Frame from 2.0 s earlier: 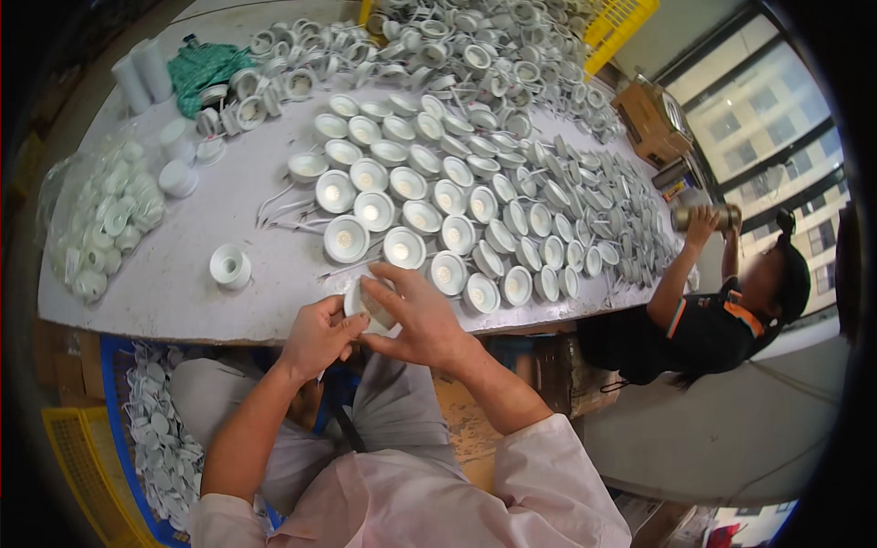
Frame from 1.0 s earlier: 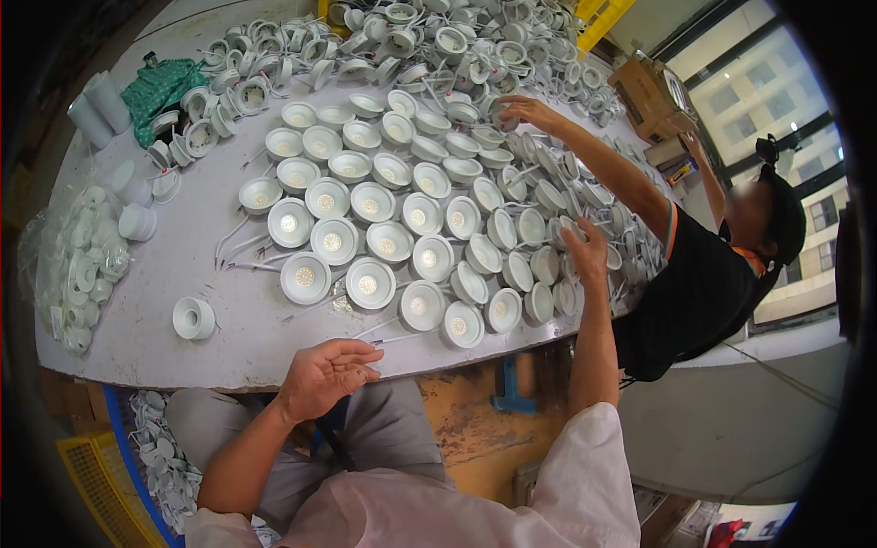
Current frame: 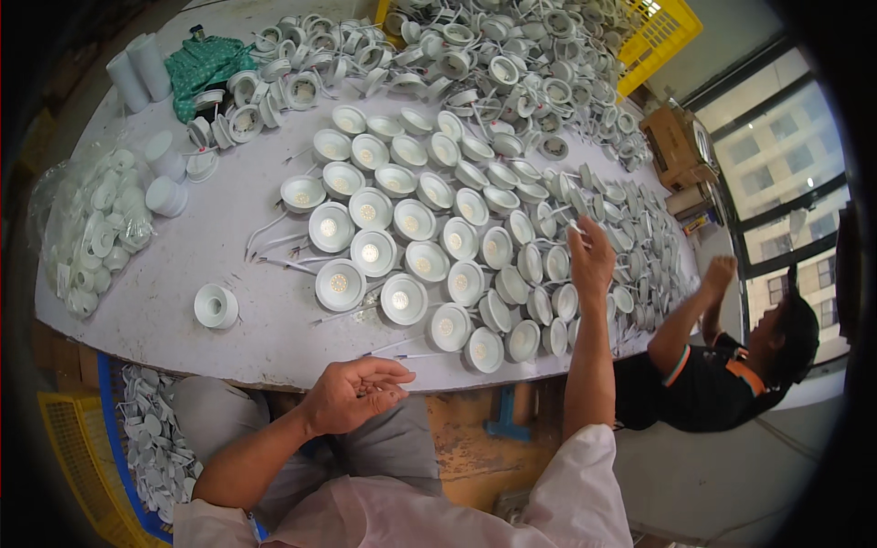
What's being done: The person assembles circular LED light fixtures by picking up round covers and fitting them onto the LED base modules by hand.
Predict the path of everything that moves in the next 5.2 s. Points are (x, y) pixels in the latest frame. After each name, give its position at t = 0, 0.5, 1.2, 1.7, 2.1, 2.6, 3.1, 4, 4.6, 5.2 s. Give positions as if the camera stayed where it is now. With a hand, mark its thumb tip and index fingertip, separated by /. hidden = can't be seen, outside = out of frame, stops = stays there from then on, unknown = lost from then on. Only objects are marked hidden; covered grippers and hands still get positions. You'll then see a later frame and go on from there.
white round LED base with wire: hidden (509, 147) (559, 116) (421, 343) (363, 405) (326, 338) (206, 302) (147, 291) (225, 304) (285, 324)
white conical reflector cover: (214, 304) (214, 304) (214, 304) (214, 304) (214, 304) (214, 304) (214, 304) (213, 298) (329, 268) (290, 329)
left hand: (392, 394)/(402, 372) (373, 397)/(385, 366) (380, 399)/(389, 366) (340, 389)/(365, 317) (334, 446)/(363, 401) (318, 384)/(319, 352) (214, 341)/(218, 319) (142, 322)/(153, 305) (219, 330)/(230, 310) (270, 338)/(287, 333)
right hand: (572, 233)/(583, 221) (517, 154)/(522, 137) (566, 138)/(571, 123) (435, 333)/(440, 333) (384, 368)/(373, 364) (336, 347)/(335, 333) (326, 312)/(325, 291) (215, 314)/(221, 272) (327, 288)/(355, 242) (307, 353)/(305, 294)

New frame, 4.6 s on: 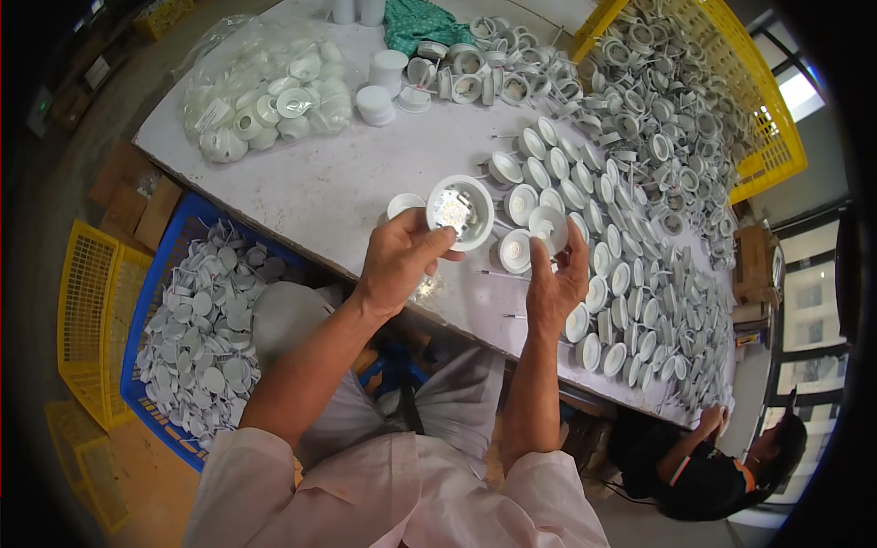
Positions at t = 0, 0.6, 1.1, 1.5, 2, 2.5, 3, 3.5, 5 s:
white round LED base with wire: (459, 212) (498, 254) (500, 265) (495, 272) (503, 281) (519, 286) (525, 312) (656, 261) hidden
white conical reflector cover: (547, 230) (516, 256) (501, 265) (497, 272) (504, 281) (521, 287) (531, 312) (659, 261) hidden
left hand: (446, 230)/(452, 221) (487, 258)/(488, 263) (484, 277)/(485, 269) (477, 278)/(480, 267) (491, 286)/(492, 281) (500, 296)/(504, 287) (508, 324)/(510, 320) (520, 320)/(524, 305) (518, 339)/(531, 314)
right hand: (528, 245)/(566, 222) (501, 286)/(539, 237) (518, 273)/(526, 249) (508, 269)/(511, 262) (519, 281)/(524, 273) (532, 289)/(544, 273) (510, 340)/(546, 290) (648, 265)/(663, 250) (634, 182)/(634, 183)

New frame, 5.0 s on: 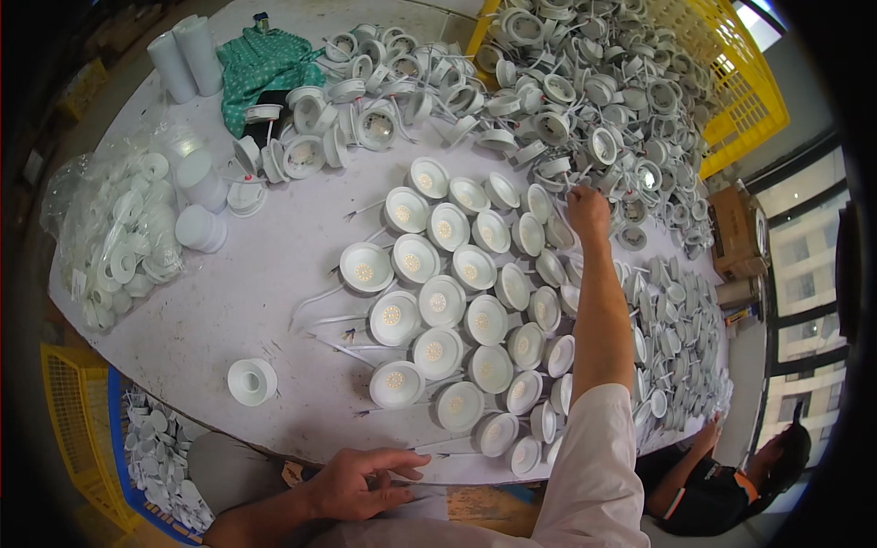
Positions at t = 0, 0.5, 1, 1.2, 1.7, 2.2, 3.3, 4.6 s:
white round LED base with wire: (555, 173) (541, 186) (363, 428) (352, 437) (298, 405) (134, 369) (168, 371) (250, 398)
white conical reflector cover: (251, 381) (251, 381) (251, 381) (251, 381) (251, 381) (251, 381) (270, 364) (355, 413)
left hand: (405, 495)/(421, 462) (398, 476)/(405, 432) (351, 494)/(367, 443) (331, 504)/(344, 449) (308, 442)/(309, 415) (150, 396)/(156, 369) (181, 405)/(190, 375) (261, 407)/(254, 382)
right hand: (571, 196)/(572, 195) (555, 245)/(559, 240) (390, 446)/(379, 449) (368, 456)/(363, 453) (324, 485)/(319, 487) (281, 416)/(290, 377) (273, 379)/(285, 341) (350, 429)/(380, 389)

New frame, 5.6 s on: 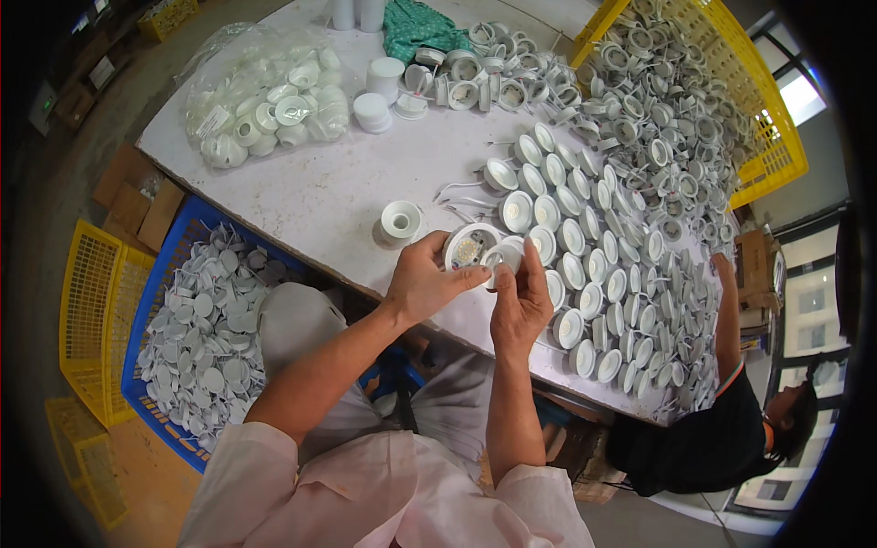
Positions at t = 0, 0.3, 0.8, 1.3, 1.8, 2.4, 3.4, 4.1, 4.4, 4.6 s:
white round LED base with wire: (474, 252) (476, 255) (479, 254) (431, 210) (435, 212) (439, 217) (476, 262) (484, 273) (478, 278) (487, 290)
white conical reflector cover: (503, 262) (508, 257) (512, 261) (455, 276) (454, 277) (478, 268) (475, 263) (484, 273) (481, 278) (490, 290)
left hand: (483, 270)/(469, 254) (485, 285)/(469, 251) (484, 283)/(472, 259) (430, 215)/(430, 213) (429, 217)/(431, 214) (439, 221)/(439, 216) (466, 270)/(470, 259) (472, 283)/(476, 270) (467, 293)/(466, 287) (476, 304)/(479, 298)
right hand: (498, 271)/(517, 247) (511, 265)/(511, 262) (517, 259)/(516, 253) (464, 281)/(480, 261) (447, 299)/(466, 259) (467, 287)/(481, 250) (492, 262)/(497, 248) (496, 272)/(504, 265) (498, 285)/(518, 263) (482, 323)/(511, 269)

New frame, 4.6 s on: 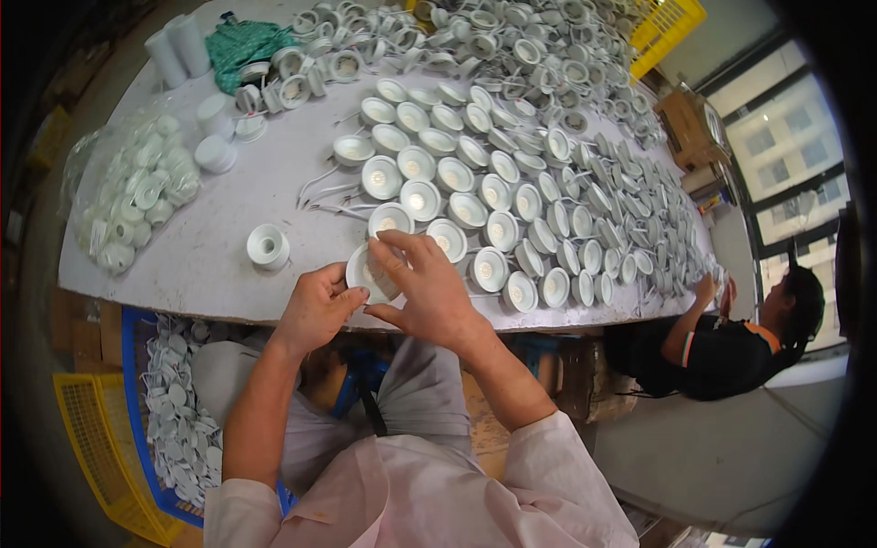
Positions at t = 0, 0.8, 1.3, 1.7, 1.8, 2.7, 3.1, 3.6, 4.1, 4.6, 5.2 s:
white round LED base with wire: (374, 271) (538, 136) (521, 131) (505, 121) (505, 121) hidden hidden hidden hidden hidden hidden
white conical reflector cover: (374, 271) (538, 136) (521, 131) (505, 121) (505, 121) hidden hidden hidden hidden hidden hidden
white round LED base with wire: hidden hidden hidden hidden hidden hidden (523, 61) (441, 101) (347, 230) (348, 237) (196, 222)
left hand: (365, 292)/(368, 284) (391, 265)/(395, 250) (398, 281)/(402, 264) (397, 291)/(402, 278) (397, 289)/(401, 274) (398, 283)/(399, 265) (400, 282)/(401, 266) (394, 252)/(373, 211) (356, 262)/(356, 232) (346, 269)/(345, 246) (202, 242)/(206, 222)
right hand: (380, 307)/(375, 243) (529, 138)/(549, 125) (508, 134)/(527, 126) (526, 104)/(530, 96) (519, 97)/(521, 86) (507, 90)/(500, 82) (516, 74)/(516, 62) (457, 130)/(452, 109) (415, 233)/(415, 199) (355, 230)/(360, 224) (283, 261)/(287, 211)

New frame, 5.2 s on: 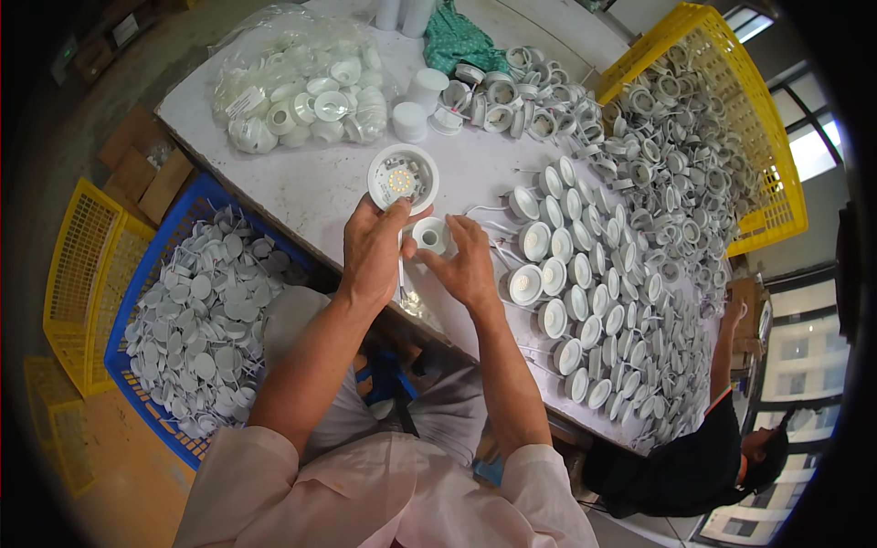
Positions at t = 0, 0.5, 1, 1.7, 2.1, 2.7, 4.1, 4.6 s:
white round LED base with wire: (403, 179) (408, 177) (412, 180) (487, 247) (492, 259) (494, 273) (497, 284) (499, 289)
white conical reflector cover: (430, 236) (431, 234) (441, 231) (519, 261) (501, 266) (499, 274) (502, 285) (505, 291)
left hand: (403, 202)/(408, 186) (406, 197)/(412, 183) (409, 201)/(413, 186) (475, 242)/(481, 258) (486, 269)/(486, 270) (485, 279)/(485, 273) (489, 290)/(485, 285) (489, 296)/(490, 285)
right hand: (425, 255)/(454, 217) (419, 252)/(447, 216) (429, 245)/(451, 217) (502, 284)/(532, 243) (475, 294)/(513, 241) (506, 275)/(512, 264) (506, 281)/(513, 279) (508, 286)/(519, 285)

